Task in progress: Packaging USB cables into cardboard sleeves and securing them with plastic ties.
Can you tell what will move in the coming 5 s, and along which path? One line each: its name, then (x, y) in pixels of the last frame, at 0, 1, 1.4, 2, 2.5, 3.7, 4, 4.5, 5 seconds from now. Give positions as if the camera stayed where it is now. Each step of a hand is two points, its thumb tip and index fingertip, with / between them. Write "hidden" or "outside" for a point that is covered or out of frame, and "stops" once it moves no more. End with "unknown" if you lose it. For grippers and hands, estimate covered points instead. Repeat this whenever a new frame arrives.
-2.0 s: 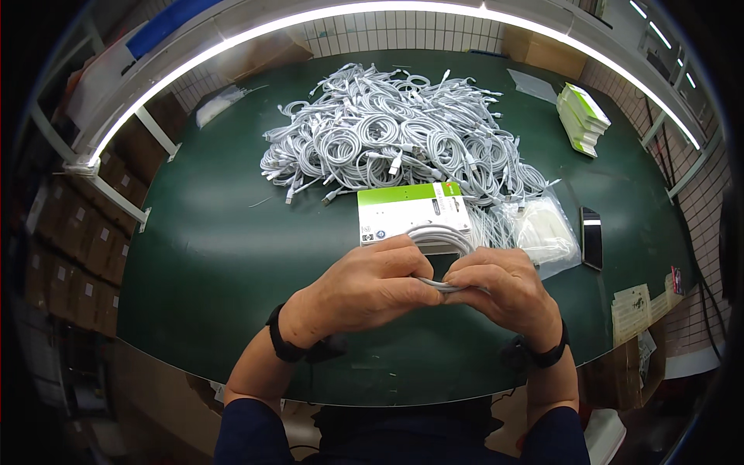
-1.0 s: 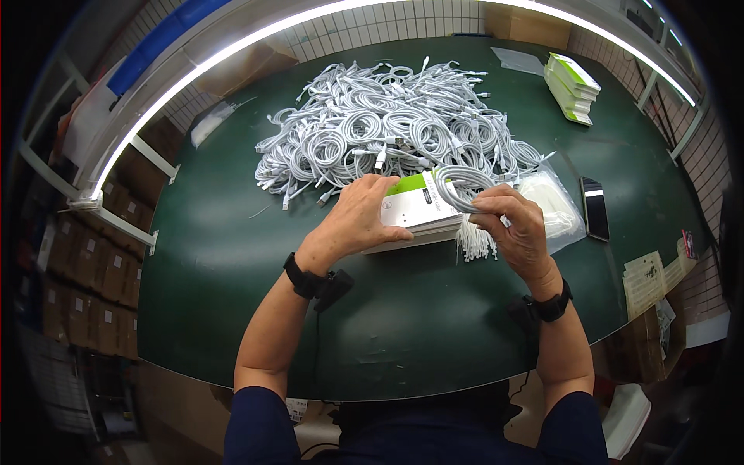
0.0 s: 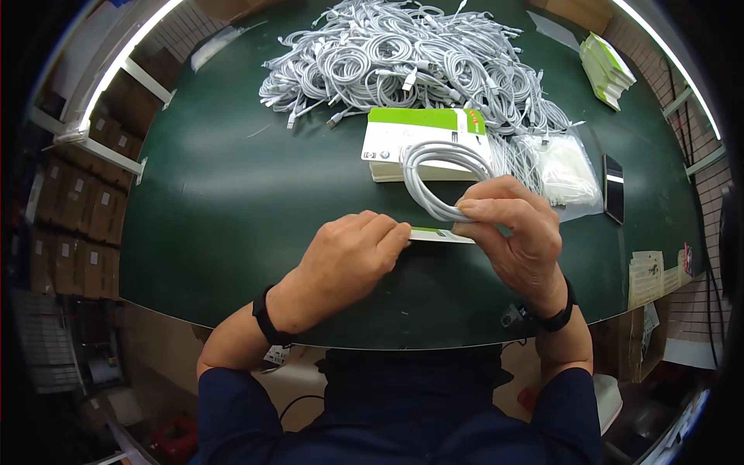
coiled white USB cable: (448, 181) (407, 218) (426, 181) (445, 169) (440, 178) stops
green and white packaging card: (425, 235) (389, 245) (401, 207) (432, 187) (423, 180) (427, 182) (425, 185) (426, 178) (424, 169)
left hand: (396, 242)/(405, 225) (381, 251)/(402, 250) (390, 235)/(409, 226) (430, 210)/(446, 199) (443, 206)/(442, 175) (437, 172)/(433, 161) (435, 179)/(430, 163) (431, 185)/(426, 154) (433, 177)/(423, 152)
right hand: (458, 225)/(470, 205) (424, 248)/(416, 244) (440, 233)/(442, 211) (454, 219)/(455, 196) (446, 230)/(453, 210) (451, 224)/(449, 201) (449, 227)/(447, 208) (447, 227)/(446, 212) (447, 219)/(446, 209)

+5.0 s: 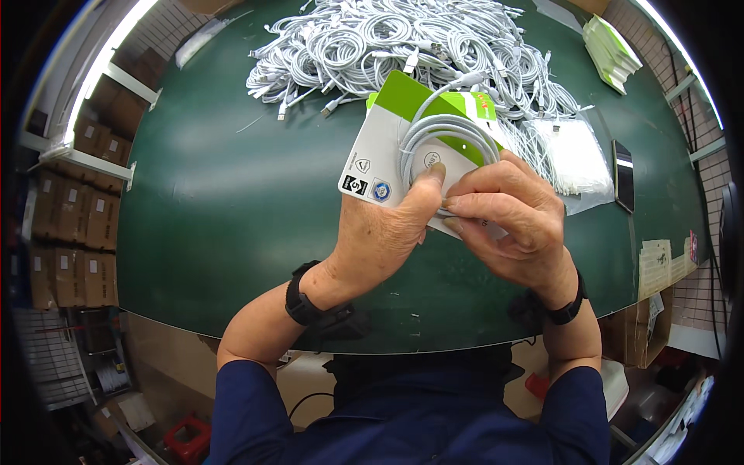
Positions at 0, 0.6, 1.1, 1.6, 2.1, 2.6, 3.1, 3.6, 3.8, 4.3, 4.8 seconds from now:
coiled white USB cable: (450, 163) (406, 140) (371, 112) (398, 135) (432, 179) (444, 200) (439, 198) (452, 214) (455, 228) (467, 251) (557, 315)
green and white packaging card: (432, 160) (408, 142) (386, 119) (406, 133) (431, 168) (443, 186) (437, 184) (447, 200) (446, 212) (453, 234) (488, 294)
white plastic zip tie: hidden hidden hidden hidden hidden hidden hidden hidden hidden (526, 139) (528, 177)
left hand: (443, 169)/(429, 139) (396, 145)/(379, 117) (361, 115)/(343, 87) (385, 137)/(364, 108) (420, 184)/(408, 153) (433, 206)/(429, 183) (427, 204)/(419, 172) (441, 218)/(439, 190) (439, 235)/(446, 208) (447, 253)/(472, 218) (464, 291)/(504, 274)
right hand: (458, 214)/(458, 205) (539, 146)/(543, 133) (500, 161)/(511, 153) (517, 154)/(521, 154) (530, 150)/(531, 149) (531, 151)/(532, 151) (509, 160)/(516, 155) (512, 153)/(515, 151) (523, 144)/(525, 141) (522, 146)/(521, 140) (516, 168)/(512, 166)

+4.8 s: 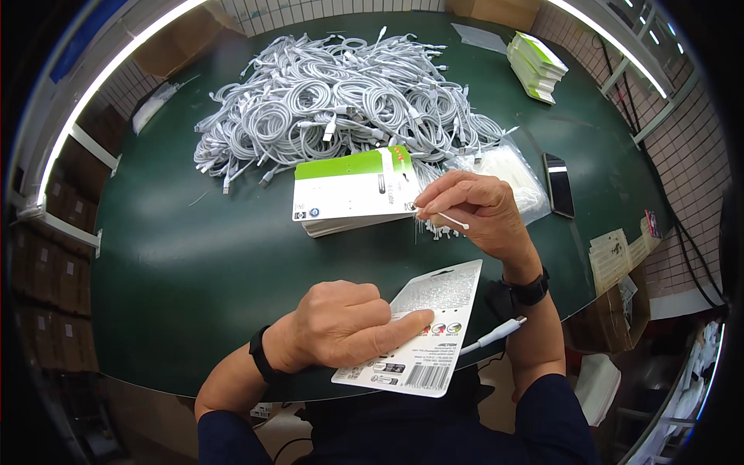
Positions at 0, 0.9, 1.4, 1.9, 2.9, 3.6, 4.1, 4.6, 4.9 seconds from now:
coiled white USB cable: (491, 337) (499, 350) (498, 346) (514, 371) (515, 373) (525, 348) (358, 191) (360, 175) (356, 174)
green and white packaging card: (418, 331) (421, 339) (419, 336) (430, 352) (430, 365) (432, 355) (353, 189) (354, 167) (350, 167)
white plastic zip tie: (446, 217) (415, 191) (417, 191) (478, 229) (443, 322) (395, 290) (361, 267) (371, 244) (355, 246)
left hand: (398, 331)/(428, 312) (404, 340)/(431, 323) (402, 336)/(430, 321) (408, 353)/(440, 335) (411, 357)/(436, 338) (410, 345)/(433, 328) (349, 200)/(341, 179) (350, 184)/(333, 157) (347, 186)/(328, 159)
right hand: (434, 211)/(428, 211) (432, 204)/(428, 210) (433, 203)/(429, 201) (448, 245)/(454, 231) (434, 324)/(431, 318) (425, 278)/(431, 259) (421, 260)/(427, 265) (385, 235)/(372, 233) (372, 259)/(358, 259)

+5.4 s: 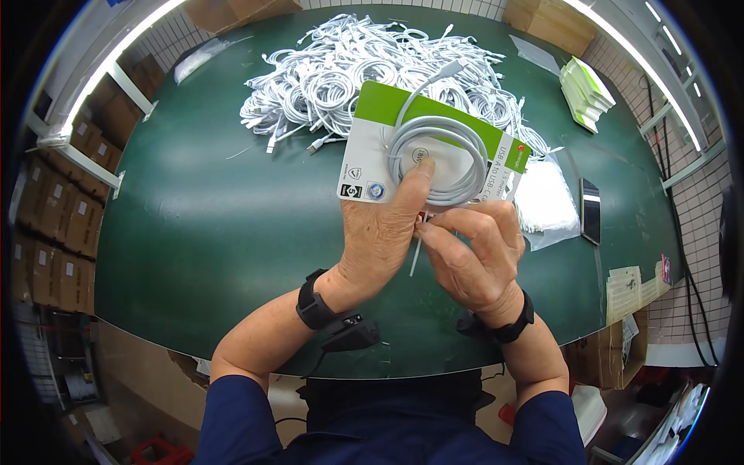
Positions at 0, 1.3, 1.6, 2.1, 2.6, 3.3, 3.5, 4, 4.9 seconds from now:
coiled white USB cable: (437, 160) (350, 130) (375, 87) hidden hidden (441, 145) (476, 160) (483, 164) (484, 168)
green and white packaging card: (431, 151) (375, 135) (404, 92) (421, 74) (433, 94) (454, 131) (479, 147) (475, 155) (479, 155)
white plastic zip tie: (417, 249) hidden hidden hidden hidden hidden (472, 244) (473, 249) (476, 263)
left hand: (427, 167)/(414, 142) (351, 183)/(340, 148) (365, 139)/(357, 117) (361, 107)/(363, 96) (431, 133)/(433, 124) (430, 160)/(431, 136) (464, 166)/(454, 133) (469, 172)/(460, 147) (473, 178)/(471, 159)
right hand: (431, 229)/(430, 232) (399, 221)/(416, 216) (390, 164)/(403, 167) (420, 134)/(430, 146) (429, 131)/(431, 132) (471, 219)/(481, 209) (472, 232)/(482, 216) (467, 229)/(476, 225) (461, 249)/(481, 250)

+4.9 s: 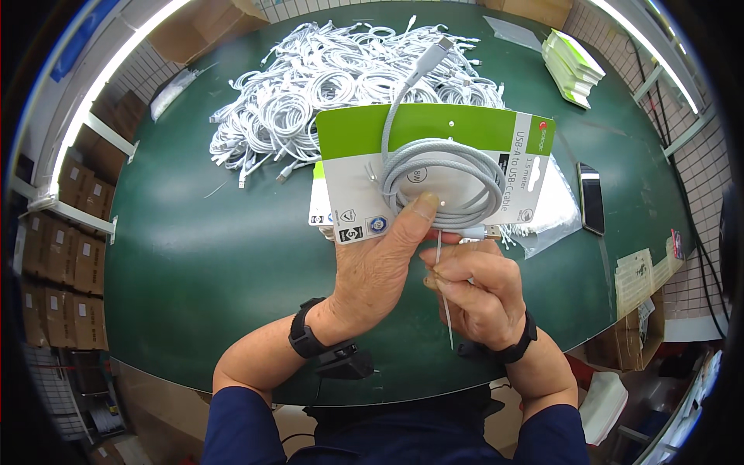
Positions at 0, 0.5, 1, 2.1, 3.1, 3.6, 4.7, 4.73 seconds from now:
coiled white USB cable: (443, 184) (442, 179) (447, 185) (455, 192) (461, 188) stops
green and white packaging card: (435, 170) (437, 166) (443, 172) (450, 178) stops
white plastic zip tie: (444, 293) (444, 292) (452, 289) (471, 182) (461, 248) stops
left hand: (427, 200)/(428, 174) (426, 196)/(425, 166) (431, 197)/(427, 172) (445, 203)/(451, 191) (447, 204)/(446, 183) (448, 206)/(448, 188) stops
right hand: (431, 274)/(443, 284) (430, 277)/(439, 282) (438, 268)/(451, 270) (468, 205)/(469, 194) (467, 260)/(466, 259) (469, 244)/(475, 251) (470, 235)/(479, 239) (471, 233)/(479, 238)

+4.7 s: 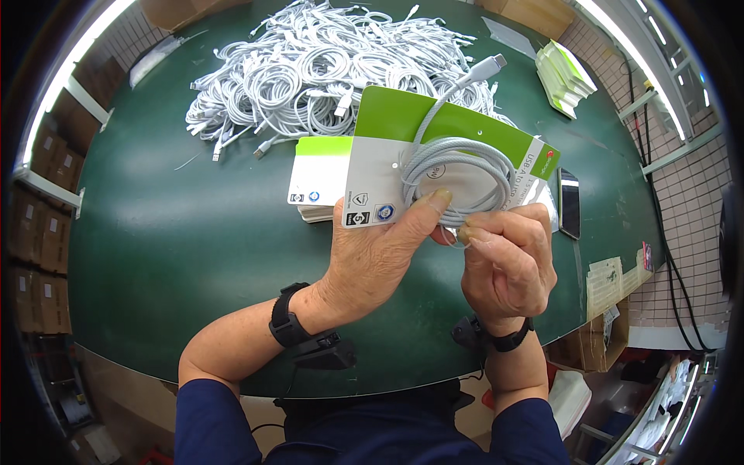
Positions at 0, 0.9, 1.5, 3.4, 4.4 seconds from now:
coiled white USB cable: (458, 181) (445, 176) (457, 197) (496, 265) (442, 268)
green and white packaging card: (449, 164) (441, 171) (456, 182) (480, 233) (447, 253)
white plastic zip tie: (453, 242) (438, 225) (444, 227) hidden (465, 199)
left hand: (445, 195)/(445, 182) (430, 198)/(435, 184) (440, 205)/(441, 180) (465, 279)/(471, 255) (429, 264)/(445, 245)
right hand: (461, 227)/(475, 232) (449, 214)/(448, 208) (516, 189)/(506, 165) (486, 233)/(474, 207) (448, 229)/(445, 227)

